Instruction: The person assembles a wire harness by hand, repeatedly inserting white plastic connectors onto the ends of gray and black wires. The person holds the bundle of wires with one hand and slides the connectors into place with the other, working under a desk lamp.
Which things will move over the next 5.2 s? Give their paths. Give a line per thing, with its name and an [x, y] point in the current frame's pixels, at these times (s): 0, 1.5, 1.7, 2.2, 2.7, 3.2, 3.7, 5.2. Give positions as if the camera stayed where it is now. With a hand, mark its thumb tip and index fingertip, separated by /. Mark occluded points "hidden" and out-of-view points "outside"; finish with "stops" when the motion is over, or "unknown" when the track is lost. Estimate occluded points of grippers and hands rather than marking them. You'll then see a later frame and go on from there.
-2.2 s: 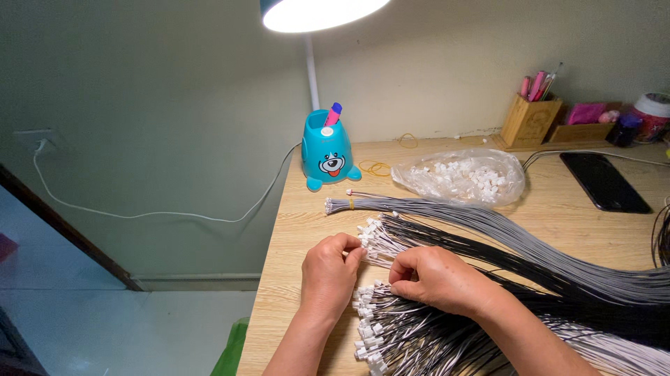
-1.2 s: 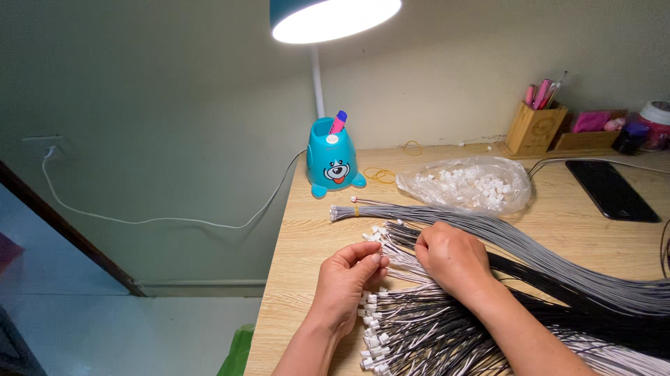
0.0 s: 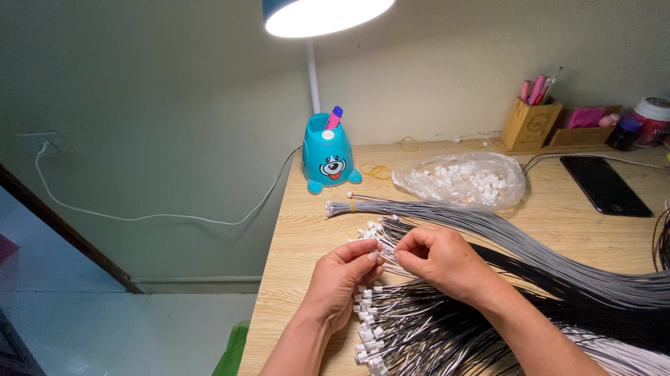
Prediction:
white wire with plastic connector: [374, 256] [376, 254] [378, 258] [380, 286] [378, 287] hidden hidden hidden
thin black wire: [393, 255] [387, 258] [386, 258] [389, 288] [390, 292] hidden hidden hidden
left hand: [379, 256]/[379, 245] [379, 258]/[374, 246] [384, 260]/[380, 250] [371, 273]/[378, 251] [362, 267]/[359, 259] [362, 251]/[363, 252] [373, 254]/[365, 254] [379, 251]/[379, 244]
right hand: [398, 256]/[401, 262] [395, 262]/[396, 267] [392, 260]/[394, 267] [395, 288]/[393, 294] [394, 301]/[397, 300] [419, 245]/[420, 248] [407, 240]/[411, 253] [418, 235]/[413, 239]

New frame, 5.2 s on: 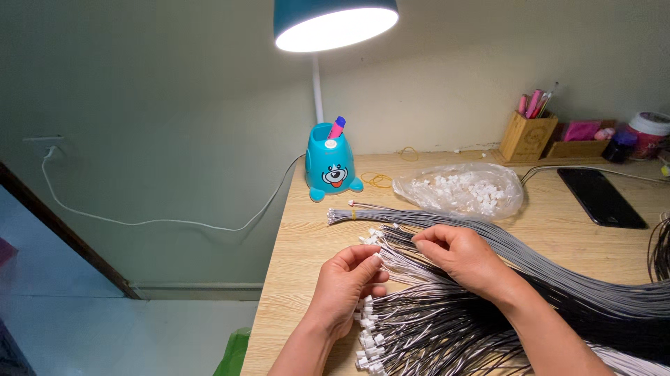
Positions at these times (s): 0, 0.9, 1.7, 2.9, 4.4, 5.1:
white wire with plastic connector: [377, 255] [380, 258] [382, 260] [382, 260] [386, 263] [379, 295]
thin black wire: [412, 241] [404, 256] [400, 261] [400, 262] [393, 265] [392, 299]
left hand: [380, 259]/[380, 252] [382, 262]/[381, 254] [383, 263]/[384, 257] [385, 263]/[385, 256] [387, 267]/[388, 261] [362, 272]/[360, 263]
right hand: [418, 243]/[413, 247] [411, 257]/[406, 267] [410, 265]/[409, 271] [410, 267]/[410, 272] [396, 268]/[397, 274] [398, 305]/[394, 302]

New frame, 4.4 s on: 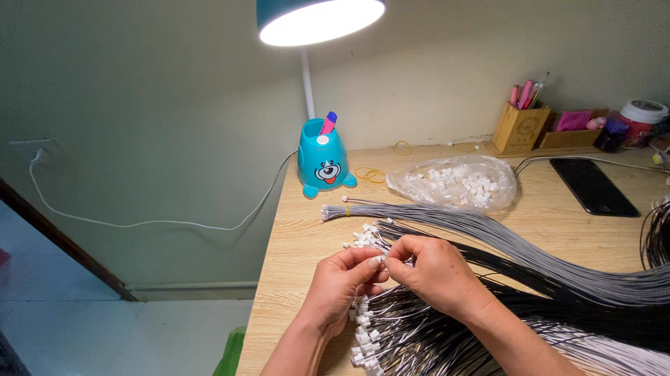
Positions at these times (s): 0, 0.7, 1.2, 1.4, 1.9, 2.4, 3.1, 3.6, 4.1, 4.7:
white wire with plastic connector: [380, 258] [374, 289] hidden hidden hidden hidden hidden hidden hidden hidden
thin black wire: [386, 259] [386, 293] hidden hidden hidden hidden hidden hidden hidden hidden
thin black wire: hidden hidden hidden hidden hidden hidden [407, 231] [397, 238] [387, 253] [385, 256]
left hand: [381, 261]/[382, 256] [357, 267]/[355, 259] [361, 255]/[366, 254] [369, 254]/[372, 254] [364, 249]/[368, 248] [364, 248]/[366, 247] [370, 250]/[373, 244] [371, 253]/[372, 246] stops
right hand: [390, 263]/[391, 268] [392, 299]/[388, 296] [394, 293]/[390, 291] [399, 294]/[393, 292] [393, 292]/[386, 292] [392, 261]/[389, 263] [412, 233]/[409, 233] [402, 236]/[405, 245] [389, 256]/[391, 262] [390, 257]/[393, 265]

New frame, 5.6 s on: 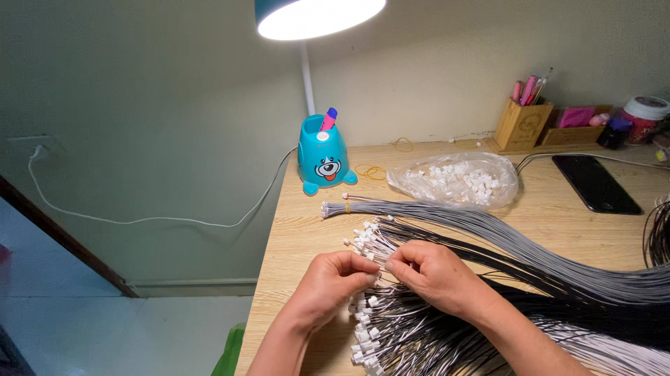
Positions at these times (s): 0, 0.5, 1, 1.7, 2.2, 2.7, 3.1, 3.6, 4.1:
white wire with plastic connector: [377, 275] [371, 287] hidden hidden hidden hidden hidden hidden hidden
thin black wire: [385, 268] [385, 286] hidden hidden hidden hidden hidden hidden hidden
left hand: [376, 279]/[378, 272] [352, 258]/[351, 247] [360, 246]/[355, 247] [369, 250]/[369, 237] [369, 252]/[370, 241] stops
right hand: [387, 265]/[393, 277] [388, 284]/[393, 289] [388, 286]/[393, 289] [389, 284]/[394, 288] [392, 259]/[391, 253] [396, 271]/[397, 275] [412, 243]/[408, 244] [414, 242]/[412, 250] [404, 247]/[397, 247]

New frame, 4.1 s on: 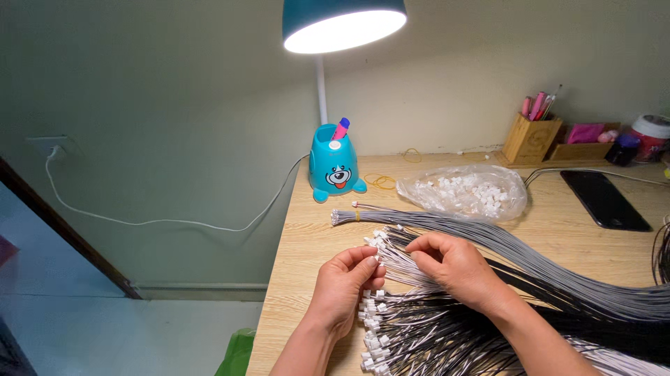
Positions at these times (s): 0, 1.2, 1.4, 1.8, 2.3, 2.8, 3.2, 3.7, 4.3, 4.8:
white wire with plastic connector: [377, 257] [380, 261] [381, 260] [381, 261] [383, 263] [382, 287] [380, 295] hidden hidden hidden
thin black wire: [406, 252] [396, 262] [396, 262] [395, 264] [391, 265] [390, 281] [392, 294] hidden hidden hidden
left hand: [377, 260]/[377, 253] [380, 263]/[380, 254] [379, 263]/[380, 255] [381, 264]/[381, 256] [382, 267]/[382, 258] [380, 295]/[384, 286] [364, 280]/[362, 269] [376, 267]/[375, 269] [373, 269]/[372, 256] [372, 267]/[370, 261]
right hand: [415, 257]/[407, 256] [399, 264]/[404, 275] [399, 264]/[403, 275] [401, 266]/[406, 276] [397, 270]/[400, 280] [395, 280]/[401, 294] [393, 299]/[404, 292] [399, 293]/[398, 283] [398, 281]/[400, 275] [398, 269]/[398, 275]

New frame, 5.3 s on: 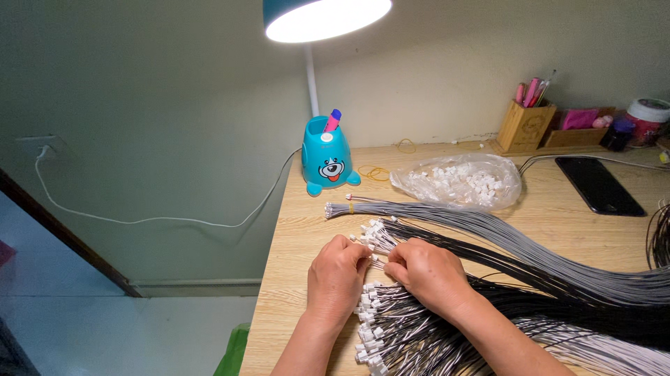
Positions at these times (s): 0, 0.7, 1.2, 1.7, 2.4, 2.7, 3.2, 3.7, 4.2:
thin black wire: hidden hidden hidden hidden [403, 216] [400, 251] [395, 259] stops
left hand: [369, 257]/[368, 254] [378, 253]/[380, 242] [379, 252]/[381, 249] [378, 255]/[379, 249] [378, 253]/[380, 247] [378, 255]/[380, 248] stops
right hand: [388, 267]/[395, 270] [394, 259]/[397, 268] [394, 267]/[394, 268] [419, 229]/[415, 229] [407, 212]/[406, 221] [405, 256]/[401, 260] [398, 263]/[399, 266] [402, 263]/[402, 272] [404, 261]/[404, 273]

